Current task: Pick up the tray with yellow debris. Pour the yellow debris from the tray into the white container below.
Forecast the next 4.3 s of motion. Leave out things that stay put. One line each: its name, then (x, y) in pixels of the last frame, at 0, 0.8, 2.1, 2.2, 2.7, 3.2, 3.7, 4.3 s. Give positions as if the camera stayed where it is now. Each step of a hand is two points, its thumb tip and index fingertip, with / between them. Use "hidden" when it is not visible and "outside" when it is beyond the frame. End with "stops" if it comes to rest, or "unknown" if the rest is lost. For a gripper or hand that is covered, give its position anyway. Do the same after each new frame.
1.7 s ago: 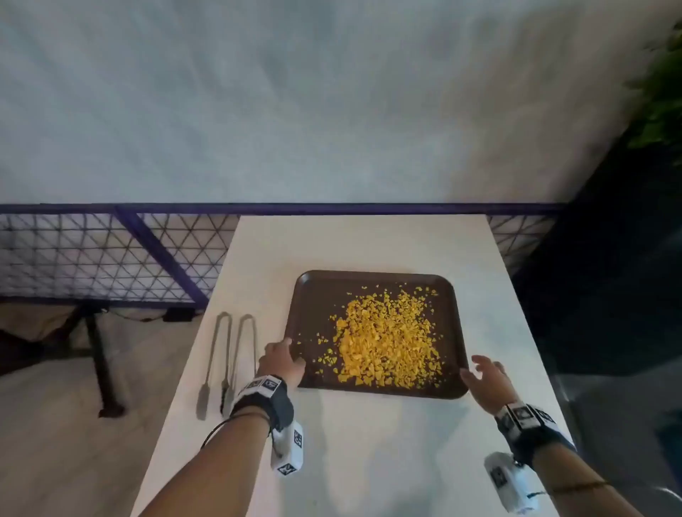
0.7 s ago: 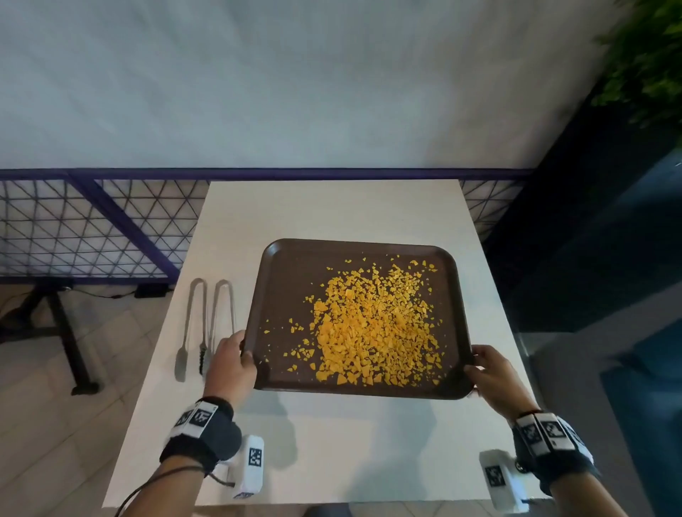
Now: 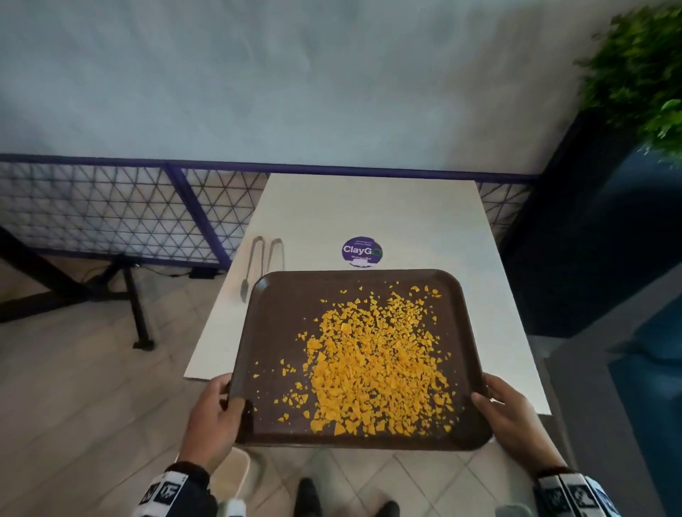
brown plastic tray: (359, 357) (232, 489) (266, 464) (268, 460) (277, 458) (279, 444) (277, 446) (270, 449)
pile of yellow crumbs: (375, 367) (251, 501) (275, 471) (276, 468) (281, 464) (281, 442) (271, 450) (265, 453)
left hand: (237, 397)/(243, 380) (95, 501)/(104, 493) (181, 475)/(182, 468) (186, 470)/(186, 463) (223, 473)/(216, 452) (285, 516)/(292, 489) (283, 511)/(289, 484) (253, 508)/(260, 484)
right hand: (471, 394)/(467, 381) outside (336, 477)/(329, 474) (334, 473)/(326, 470) (336, 469)/(332, 467) (327, 458)/(321, 458) (325, 458)/(320, 458) (321, 458)/(312, 465)

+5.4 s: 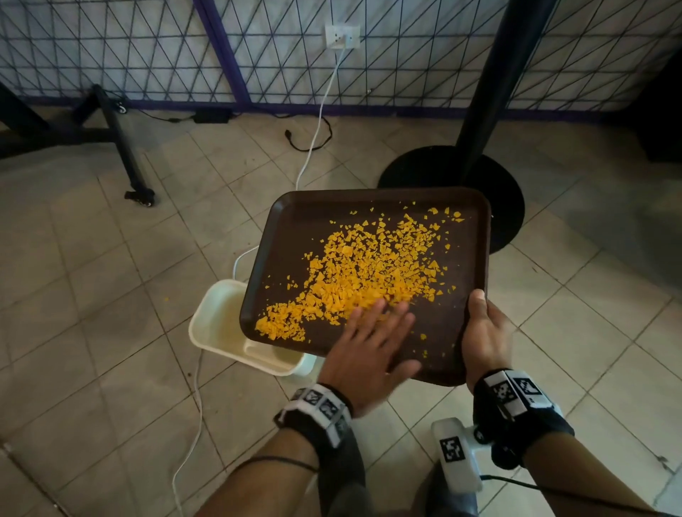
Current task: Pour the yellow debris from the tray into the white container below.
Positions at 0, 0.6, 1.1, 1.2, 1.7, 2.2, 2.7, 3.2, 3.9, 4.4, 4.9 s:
brown plastic tray: (370, 281) (369, 281) (366, 277) (366, 277) (367, 276) (369, 280) (365, 279) (356, 285) (351, 291) stops
pile of yellow crumbs: (363, 273) (352, 273) (350, 271) (349, 271) (347, 271) (345, 268) (332, 275) (325, 282) (317, 290) (310, 282) (304, 304)
left hand: (416, 361)/(408, 315) (440, 395)/(437, 345) (391, 372)/(390, 331) (427, 392)/(427, 348) (383, 357)/(383, 319) (356, 336)/(345, 296) (418, 364)/(412, 319) (394, 358)/(387, 316) (426, 327)/(429, 292) (334, 325)/(320, 293) (392, 341)/(382, 302)
right hand: (480, 289)/(453, 305) (475, 289)/(450, 303) (475, 286)/(452, 300) (474, 286)/(450, 301) (476, 287)/(452, 302) (477, 290)/(452, 301) (468, 287)/(445, 302) (457, 290)/(436, 300) (449, 295)/(430, 305) (454, 293)/(435, 297) (456, 295)/(435, 302)

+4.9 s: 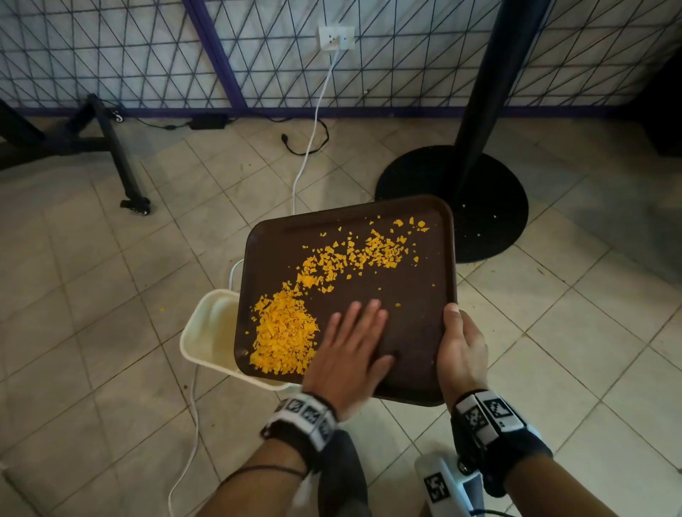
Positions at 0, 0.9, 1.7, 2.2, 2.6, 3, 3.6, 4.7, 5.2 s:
pile of yellow crumbs: (296, 316) (289, 304) (288, 296) (283, 325) (296, 346) (296, 342) (281, 324) (284, 331) (275, 327)
left hand: (389, 353)/(379, 311) (348, 319)/(331, 283) (363, 278)/(346, 244) (351, 263)/(336, 234) (320, 285)/(305, 257) (309, 280)/(286, 258) (380, 287)/(355, 252) (430, 312)/(421, 272) (352, 329)/(329, 292)

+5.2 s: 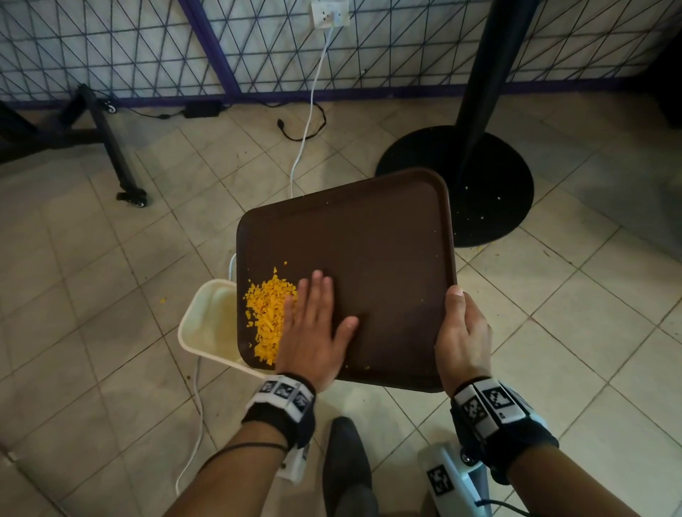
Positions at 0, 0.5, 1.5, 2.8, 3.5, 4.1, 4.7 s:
brown plastic tray: (344, 281) (345, 281) (341, 279) (332, 272) stops
pile of yellow crumbs: (272, 316) (275, 310) (280, 341) (287, 340) (281, 342) (277, 341) (257, 339)
left hand: (350, 316)/(326, 280) (317, 355)/(299, 316) (272, 276)/(251, 260) (273, 307)/(251, 290) (308, 329)/(284, 301) (308, 350)/(284, 318) (296, 373)/(279, 339)
right hand: (460, 285)/(432, 297) (459, 284)/(432, 295) (454, 283)/(431, 305) (445, 278)/(424, 299) stops

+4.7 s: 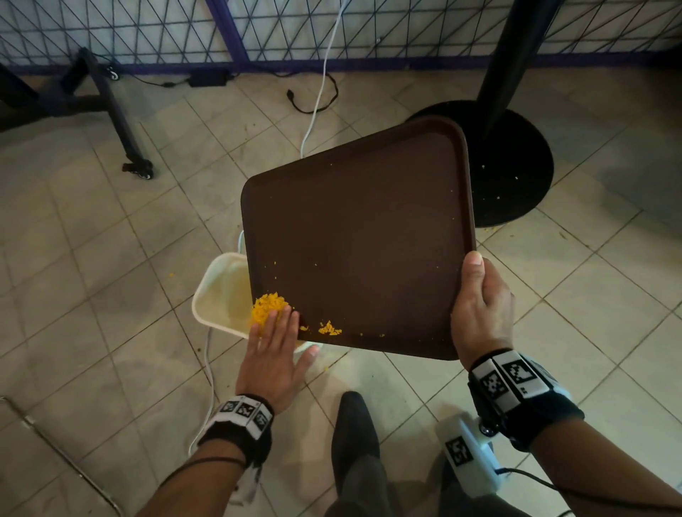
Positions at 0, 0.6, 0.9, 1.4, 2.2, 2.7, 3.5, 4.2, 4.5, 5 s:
brown plastic tray: (357, 244) (359, 244) (357, 245) (358, 245) (361, 245) (364, 242) (364, 241) (374, 235) (374, 231) (381, 228)
pile of yellow crumbs: (272, 311) (271, 319) (266, 311) (269, 317) (269, 320) (288, 342) (282, 325) (271, 319) (284, 337) (278, 336)
left hand: (311, 346)/(293, 313) (344, 367)/(332, 327) (308, 351)/(295, 318) (343, 368)/(335, 330) (301, 316)/(279, 294) (300, 277)/(277, 256) (298, 320)/(276, 303) (310, 349)/(293, 318) (282, 318)/(275, 296) (300, 335)/(288, 311)
right hand: (478, 250)/(451, 272) (480, 251)/(452, 270) (477, 250)/(450, 273) (479, 251)/(452, 272) (484, 251)/(457, 275) (485, 251)/(461, 279) (487, 249)/(461, 274) (500, 243)/(472, 270) (505, 240)/(478, 270) (511, 237)/(484, 267)

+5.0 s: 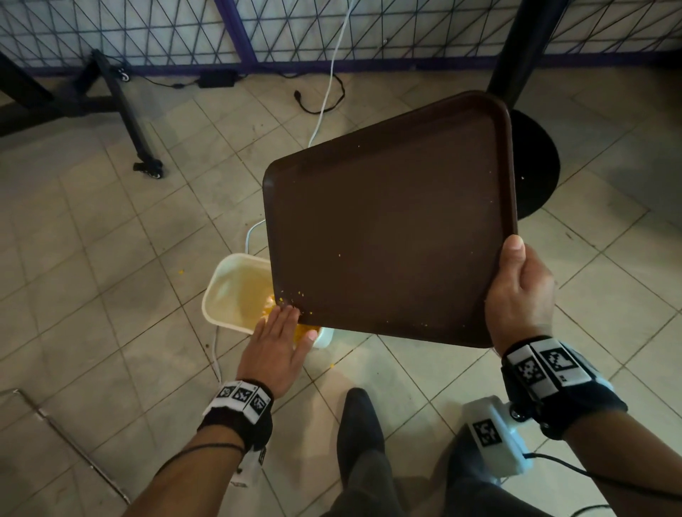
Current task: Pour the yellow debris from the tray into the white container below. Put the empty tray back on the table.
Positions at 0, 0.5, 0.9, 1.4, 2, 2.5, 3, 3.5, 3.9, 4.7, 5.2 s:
brown plastic tray: (389, 225) (388, 222) (384, 224) (383, 227) (380, 228) (384, 224) (382, 225) (392, 225) (415, 236) (453, 289) hidden
left hand: (308, 330)/(295, 308) (306, 333)/(293, 308) (294, 312)/(280, 288) (322, 338)/(317, 315) (316, 328)/(304, 298) (327, 342)/(314, 308) (284, 326)/(273, 300) (295, 328)/(279, 299) (278, 316)/(263, 295) (276, 284)/(283, 288) outside/(83, 218)
right hand: (517, 234)/(490, 264) (520, 233)/(494, 264) (516, 233)/(492, 265) (509, 236)/(485, 268) (512, 232)/(487, 267) (517, 229)/(490, 264) (519, 229)/(497, 267) (531, 228)/(505, 265) (563, 235)/(526, 266) (658, 296)/(618, 336) unknown

